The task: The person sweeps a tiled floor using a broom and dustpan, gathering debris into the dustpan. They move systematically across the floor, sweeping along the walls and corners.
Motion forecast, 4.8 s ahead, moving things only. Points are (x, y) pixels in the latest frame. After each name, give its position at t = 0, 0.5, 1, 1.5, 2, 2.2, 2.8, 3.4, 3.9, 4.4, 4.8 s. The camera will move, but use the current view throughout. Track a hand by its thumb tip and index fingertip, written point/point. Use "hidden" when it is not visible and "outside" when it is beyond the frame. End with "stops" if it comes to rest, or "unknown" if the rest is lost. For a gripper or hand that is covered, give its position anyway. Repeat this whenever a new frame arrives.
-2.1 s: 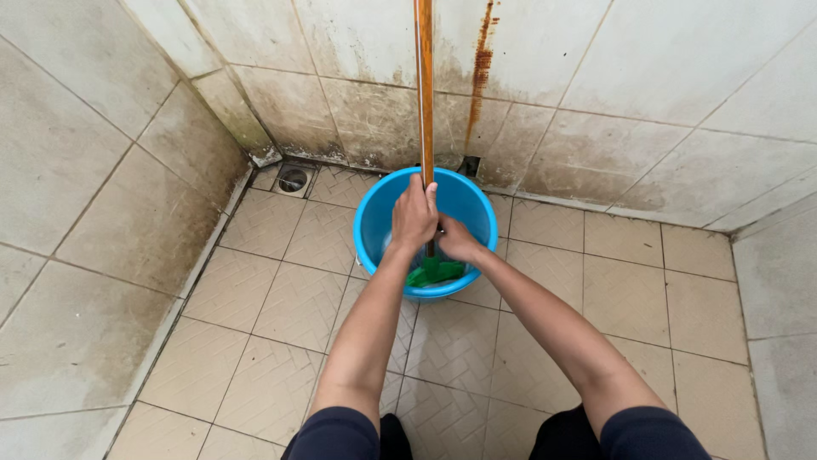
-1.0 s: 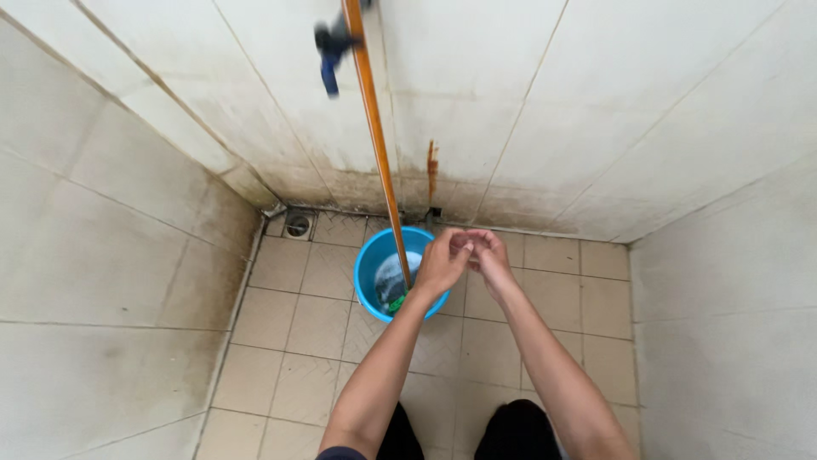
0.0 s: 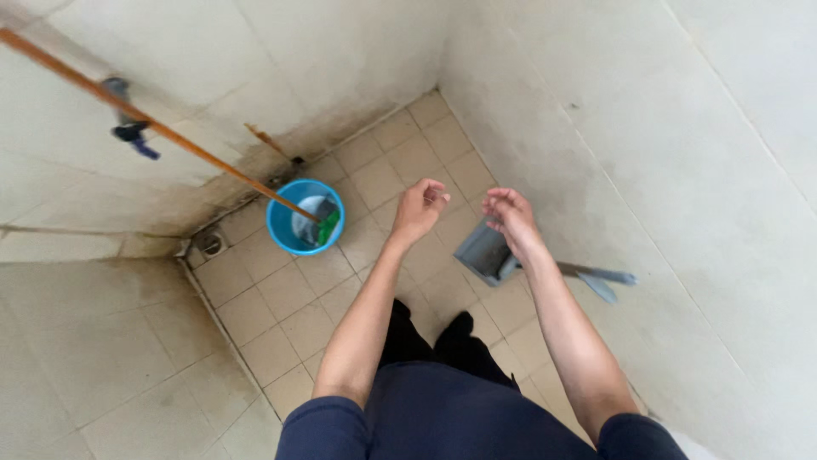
grey long-handled broom: (562, 268) (562, 268) (575, 261) (570, 261) (541, 248) (524, 232) (464, 248) (414, 198) (416, 159) (411, 160) (415, 154)
grey long-handled dustpan: (489, 253) (489, 253) (529, 257) (527, 256) (538, 257) (539, 262) (509, 263) (470, 225) (455, 197) (460, 171) (464, 166)
left hand: (446, 198)/(441, 188) (582, 274)/(582, 249) (613, 300)/(607, 295) (605, 294)/(593, 292) (593, 295)/(577, 292) (570, 267)/(560, 265) (453, 223)/(451, 218) (398, 188)/(398, 184) (404, 157)/(402, 153) (393, 159)/(392, 162) (371, 153)/(371, 157)
right hand: (494, 201)/(491, 195) (634, 254)/(634, 246) (572, 294)/(570, 288) (569, 288)/(566, 284) (566, 292)/(575, 296) (570, 295)/(574, 298) (538, 274)/(544, 272) (491, 238)/(499, 241) (487, 204)/(492, 211) (485, 181)/(489, 189) (497, 166)/(499, 181)

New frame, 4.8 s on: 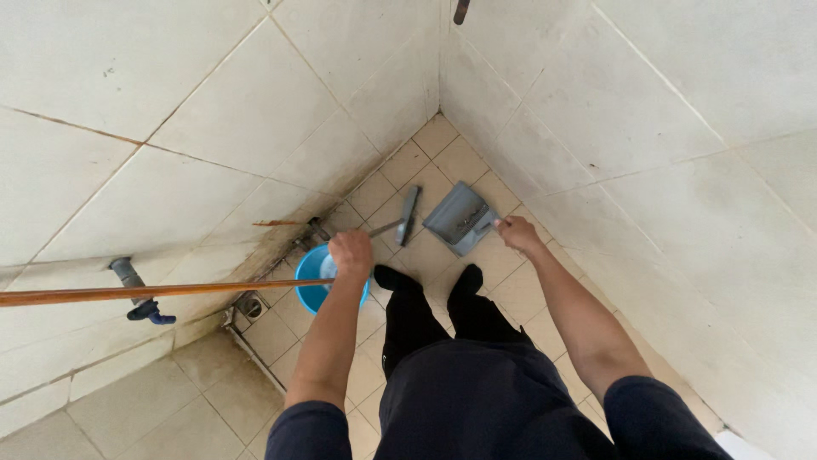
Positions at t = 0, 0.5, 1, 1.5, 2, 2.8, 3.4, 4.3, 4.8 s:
grey long-handled broom: (406, 217) (401, 136) (429, 175) (435, 177) (446, 174) (459, 157) (499, 206) (513, 212) (399, 197)
grey long-handled dustpan: (461, 218) (467, 210) (468, 208) (476, 212) (487, 209) (507, 217) (515, 224) (525, 224) (495, 220)
left hand: (358, 243)/(359, 245) (375, 191)/(371, 192) (407, 233)/(407, 234) (377, 238)/(377, 241) (428, 236)/(427, 239) (420, 213)/(418, 215) (432, 246)/(432, 244) (454, 258)/(452, 260) (376, 269)/(372, 269)
right hand: (495, 222)/(500, 234) (500, 222)/(506, 225) (500, 225)/(504, 235) (514, 222)/(521, 231) (526, 226)/(531, 233) (543, 237)/(545, 245) (548, 240)/(553, 252) (554, 236)/(557, 246) (521, 222)/(527, 223)

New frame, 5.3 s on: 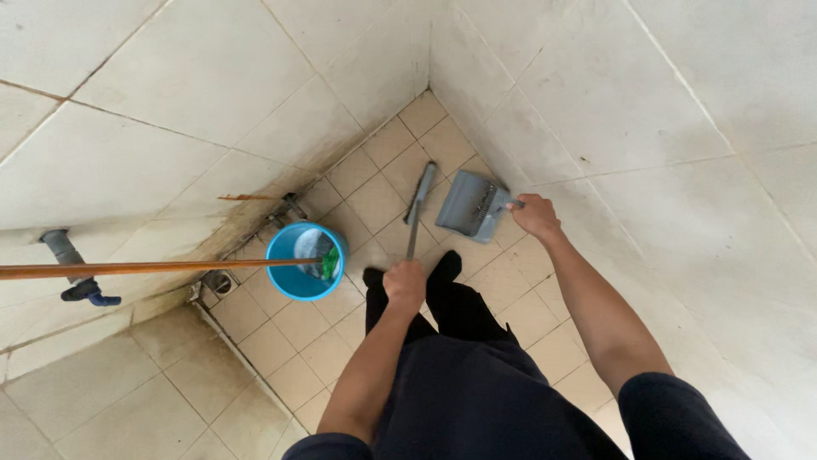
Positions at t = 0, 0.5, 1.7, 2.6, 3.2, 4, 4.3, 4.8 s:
grey long-handled broom: (420, 195) (417, 215) (415, 200) (389, 228) (363, 254) (430, 204) (402, 242) (382, 285)
grey long-handled dustpan: (472, 206) (460, 213) (433, 183) (418, 192) (425, 194) (438, 189) (444, 195) (456, 200)
left hand: (414, 277)/(413, 276) (369, 299)/(366, 296) (437, 275)/(436, 277) (436, 283)/(437, 285) (404, 315)/(407, 316) (459, 282)/(457, 282) (434, 330)/(431, 332) (443, 330)/(445, 331)
right hand: (507, 205)/(514, 201) (487, 215)/(497, 212) (453, 166)/(455, 161) (449, 168)/(451, 166) (454, 173)/(457, 173) (454, 173)/(453, 167) (462, 173)/(461, 165) (469, 185)/(464, 174)

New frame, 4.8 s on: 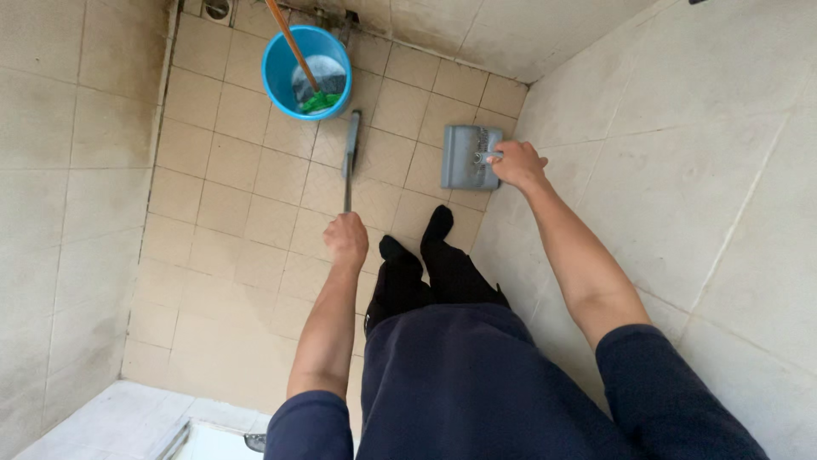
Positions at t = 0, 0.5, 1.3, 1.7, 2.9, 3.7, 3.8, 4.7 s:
grey long-handled broom: (351, 147) (473, 161) (307, 177) (406, 163) (395, 79) (372, 33) (371, 27) (396, 29)
grey long-handled dustpan: (470, 158) (480, 156) (427, 150) (429, 150) (441, 101) (462, 61) (464, 62) (470, 64)
left hand: (352, 227)/(351, 229) (425, 231)/(422, 228) (329, 243)/(329, 246) (386, 240)/(387, 240) (376, 141)/(376, 146) (350, 96)/(348, 96) (365, 96)/(364, 101) (371, 99)/(368, 102)
right hand: (490, 159)/(495, 150) (496, 153)/(500, 143) (447, 141)/(449, 137) (449, 142)/(452, 137) (479, 119)/(482, 121) (490, 67)/(495, 65) (492, 67)/(496, 66) (495, 89)/(495, 96)

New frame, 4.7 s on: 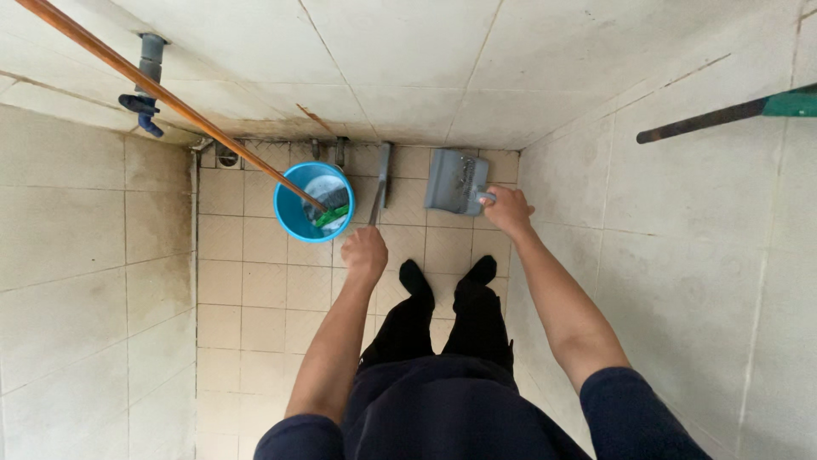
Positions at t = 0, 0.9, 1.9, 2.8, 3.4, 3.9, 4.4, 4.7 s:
grey long-handled broom: (383, 178) (411, 180) (513, 157) (516, 204) (508, 218) (516, 178) (511, 232) (514, 216)
grey long-handled dustpan: (456, 183) (480, 212) (506, 236) (510, 234) (514, 248) (514, 251) (511, 257) (506, 255)
left hand: (374, 242)/(372, 243) (381, 240)/(380, 243) (462, 209)/(460, 209) (441, 195)/(438, 195) (447, 230)/(442, 232) (448, 192)/(446, 191) (441, 241)/(438, 240) (426, 199)/(424, 195)
right hand: (484, 200)/(486, 204) (512, 212)/(518, 214) (534, 270)/(534, 274) (529, 290)/(530, 288) (528, 288)/(529, 287) (520, 292)/(522, 291) (514, 294)/(515, 293) (521, 309)/(524, 306)

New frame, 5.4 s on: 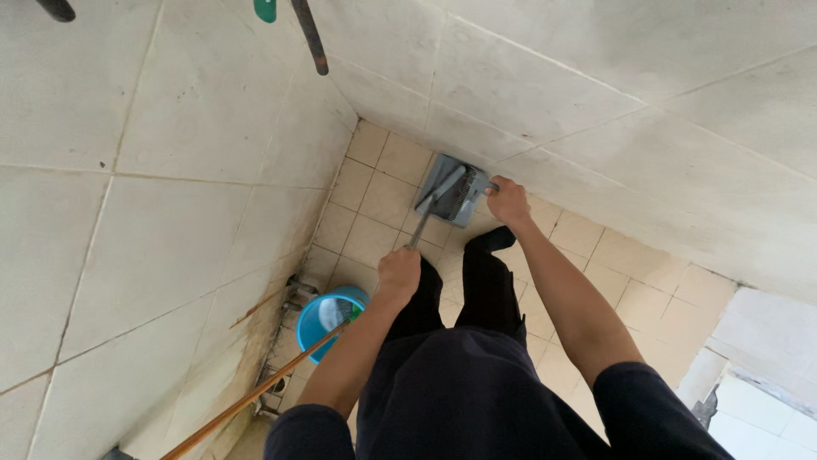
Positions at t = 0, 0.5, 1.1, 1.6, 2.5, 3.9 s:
grey long-handled broom: (438, 190) (371, 159) (439, 191) (396, 173) (462, 199) (562, 246)
grey long-handled dustpan: (456, 194) (459, 194) (464, 198) (476, 204) (534, 226) (567, 242)
left hand: (409, 260)/(408, 261) (356, 239)/(354, 241) (393, 258)/(392, 259) (389, 242)/(388, 246) (433, 271)/(427, 266) (520, 312)/(515, 311)
right hand: (489, 190)/(490, 184) (495, 191)/(495, 182) (504, 197)/(504, 190) (522, 203)/(520, 197) (579, 235)/(575, 225) (599, 243)/(597, 234)

